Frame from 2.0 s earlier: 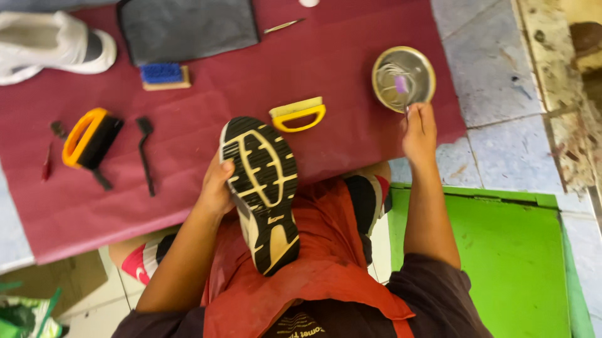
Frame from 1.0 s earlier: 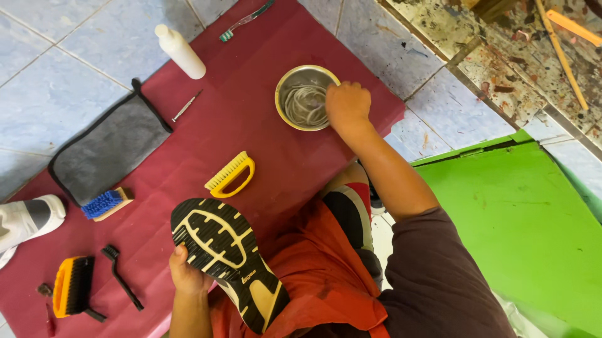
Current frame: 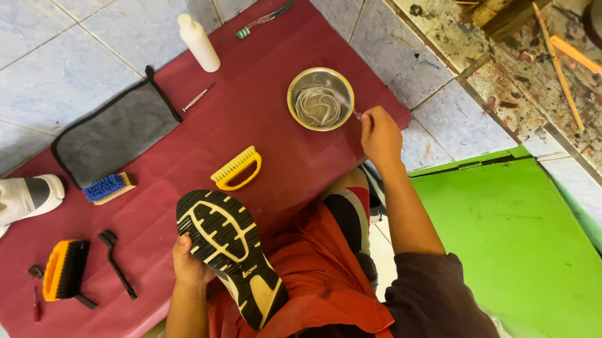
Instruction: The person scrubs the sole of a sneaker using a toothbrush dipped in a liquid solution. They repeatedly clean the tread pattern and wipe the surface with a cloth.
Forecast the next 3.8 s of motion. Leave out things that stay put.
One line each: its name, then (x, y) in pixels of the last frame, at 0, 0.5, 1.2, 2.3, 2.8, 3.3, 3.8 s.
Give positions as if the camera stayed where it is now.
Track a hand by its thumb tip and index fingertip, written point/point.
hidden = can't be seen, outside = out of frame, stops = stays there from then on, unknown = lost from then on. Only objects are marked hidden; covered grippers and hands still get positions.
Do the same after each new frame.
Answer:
white sneaker with black tread sole: (230, 253) (232, 256) (226, 256) (218, 274) (215, 277) (214, 278) (223, 274)
purple toothbrush: (354, 112) (350, 117) (351, 109) (218, 257) (212, 238) (214, 223) (211, 224)
left hand: (189, 241)/(211, 220) (191, 241)/(212, 222) (186, 241)/(199, 227) (185, 259)/(177, 212) (182, 266)/(173, 214) (181, 266)/(174, 214) (190, 261)/(184, 213)
right hand: (368, 122)/(367, 124) (364, 127)/(366, 129) (365, 123)/(368, 124) (213, 246)/(232, 231) (208, 229)/(228, 215) (211, 217)/(232, 203) (207, 219)/(229, 205)

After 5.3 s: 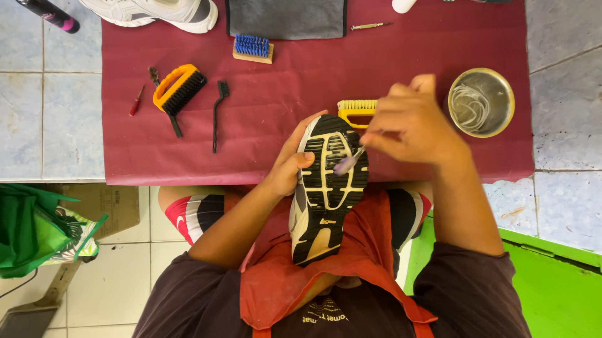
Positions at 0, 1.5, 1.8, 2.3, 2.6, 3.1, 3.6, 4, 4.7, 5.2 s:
purple toothbrush: (357, 155) (343, 173) (346, 173) (345, 172) (344, 176) (346, 175) (352, 176) (342, 191) (344, 179) (352, 173)
right hand: (358, 142)/(378, 140) (341, 169)/(363, 161) (344, 168)/(366, 160) (343, 170)/(363, 160) (339, 169)/(362, 162) (344, 170)/(364, 160) (349, 168)/(370, 160) (334, 185)/(359, 175) (337, 170)/(359, 162) (350, 166)/(374, 157)

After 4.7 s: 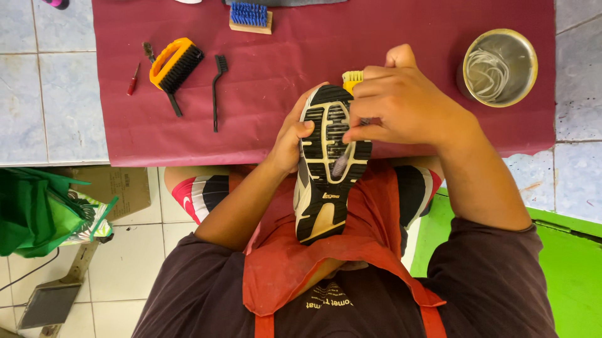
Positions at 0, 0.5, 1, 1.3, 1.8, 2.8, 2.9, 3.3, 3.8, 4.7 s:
white sneaker with black tread sole: (329, 162) (329, 162) (321, 147) (321, 124) (322, 136) (326, 139) (327, 141) (324, 141) (331, 143) (341, 157)
purple toothbrush: (347, 152) (357, 146) (390, 113) (369, 104) (377, 89) (361, 123) (381, 98) (348, 136) (367, 126) (381, 152)
left hand: (314, 129)/(329, 91) (313, 130)/(325, 90) (311, 126)/(315, 73) (317, 134)/(308, 55) (325, 162)/(322, 83) (335, 167)/(341, 88) (330, 170)/(333, 95) (333, 172)/(338, 95) (326, 174)/(338, 104) (332, 190)/(352, 125)
right hand: (341, 142)/(363, 133) (354, 138)/(380, 128) (399, 109)/(379, 124) (385, 89)/(378, 102) (385, 82)/(400, 79) (366, 114)/(389, 110) (391, 88)/(411, 87) (355, 128)/(376, 118) (381, 120)/(402, 112) (396, 142)/(410, 128)

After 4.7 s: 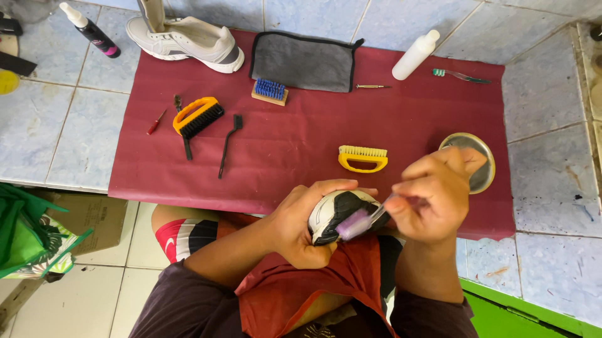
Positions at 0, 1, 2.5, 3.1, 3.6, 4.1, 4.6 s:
white sneaker with black tread sole: (342, 214) (345, 224) (349, 229) (351, 214) (343, 213) (342, 221) (340, 223)
purple toothbrush: (376, 215) (385, 222) (388, 238) (402, 199) (397, 191) (384, 204) (379, 210)
left hand: (331, 243)/(356, 189) (343, 255)/(375, 209) (338, 261)/(373, 212) (343, 242)/(360, 183) (336, 229)/(345, 168) (327, 228)/(345, 170) (323, 227)/(344, 170)
right hand: (389, 208)/(400, 198) (394, 209)/(407, 197) (395, 232)/(409, 207) (416, 194)/(431, 188) (410, 189)/(420, 186) (397, 200)/(405, 195) (392, 206)/(402, 204)

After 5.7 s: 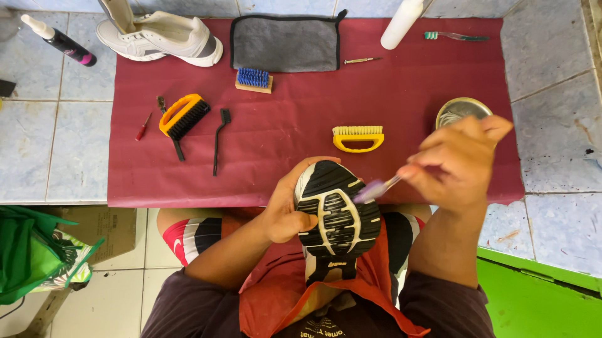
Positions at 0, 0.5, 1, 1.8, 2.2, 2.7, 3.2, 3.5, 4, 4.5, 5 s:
white sneaker with black tread sole: (336, 219) (338, 220) (338, 221) (335, 220) (327, 210) (327, 210) (324, 211) (325, 211) (333, 204) (348, 200) (349, 199)
purple toothbrush: (390, 182) (391, 187) (395, 190) (392, 197) (380, 174) (382, 177) (380, 184) (374, 194) (487, 130) (457, 133) (481, 138)
left hand: (320, 225)/(339, 169) (319, 226)/(340, 169) (321, 228)/(342, 171) (319, 224)/(338, 170) (309, 198)/(327, 150) (309, 198)/(326, 152) (307, 198)/(323, 152) (308, 198)/(325, 154) (316, 190)/(333, 147) (334, 179)/(345, 151) (333, 178)/(346, 150)
right hand: (401, 176)/(412, 171) (400, 182)/(413, 176) (401, 184)/(417, 177) (398, 192)/(416, 186) (383, 164)/(402, 168) (387, 167)/(404, 170) (379, 174)/(400, 178) (373, 186)/(392, 188) (497, 134)/(499, 149) (463, 130)/(472, 139) (492, 137)/(500, 149)

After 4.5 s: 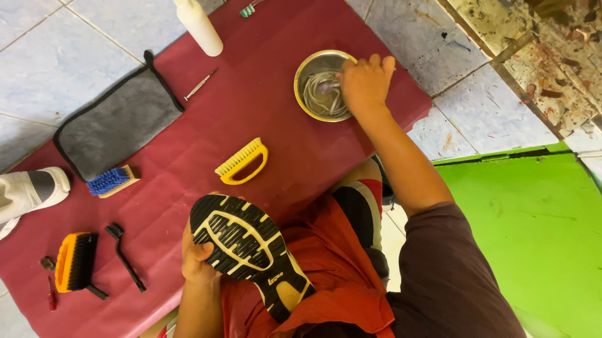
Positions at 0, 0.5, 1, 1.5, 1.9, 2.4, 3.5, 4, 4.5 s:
white sneaker with black tread sole: (247, 252) (247, 251) (248, 248) (247, 252) (248, 255) (246, 256) (244, 259) (244, 260) (243, 268)
purple toothbrush: (336, 84) (353, 80) (362, 85) (360, 85) (360, 90) (361, 90) (370, 87) (353, 112) (269, 218)
left hand: (214, 250)/(217, 205) (212, 249)/(217, 204) (213, 248)/(217, 201) (212, 252)/(217, 204) (211, 254)/(217, 210) (210, 256)/(215, 209) (209, 259)/(215, 215) (216, 258)/(213, 213) (217, 262)/(208, 219)
right hand: (338, 79)/(353, 80) (361, 73)/(376, 79) (371, 84)/(382, 93) (371, 85)/(382, 91) (369, 88)/(382, 97) (372, 89)/(385, 96) (381, 85)/(393, 94) (364, 108)/(364, 123) (260, 199)/(294, 205)

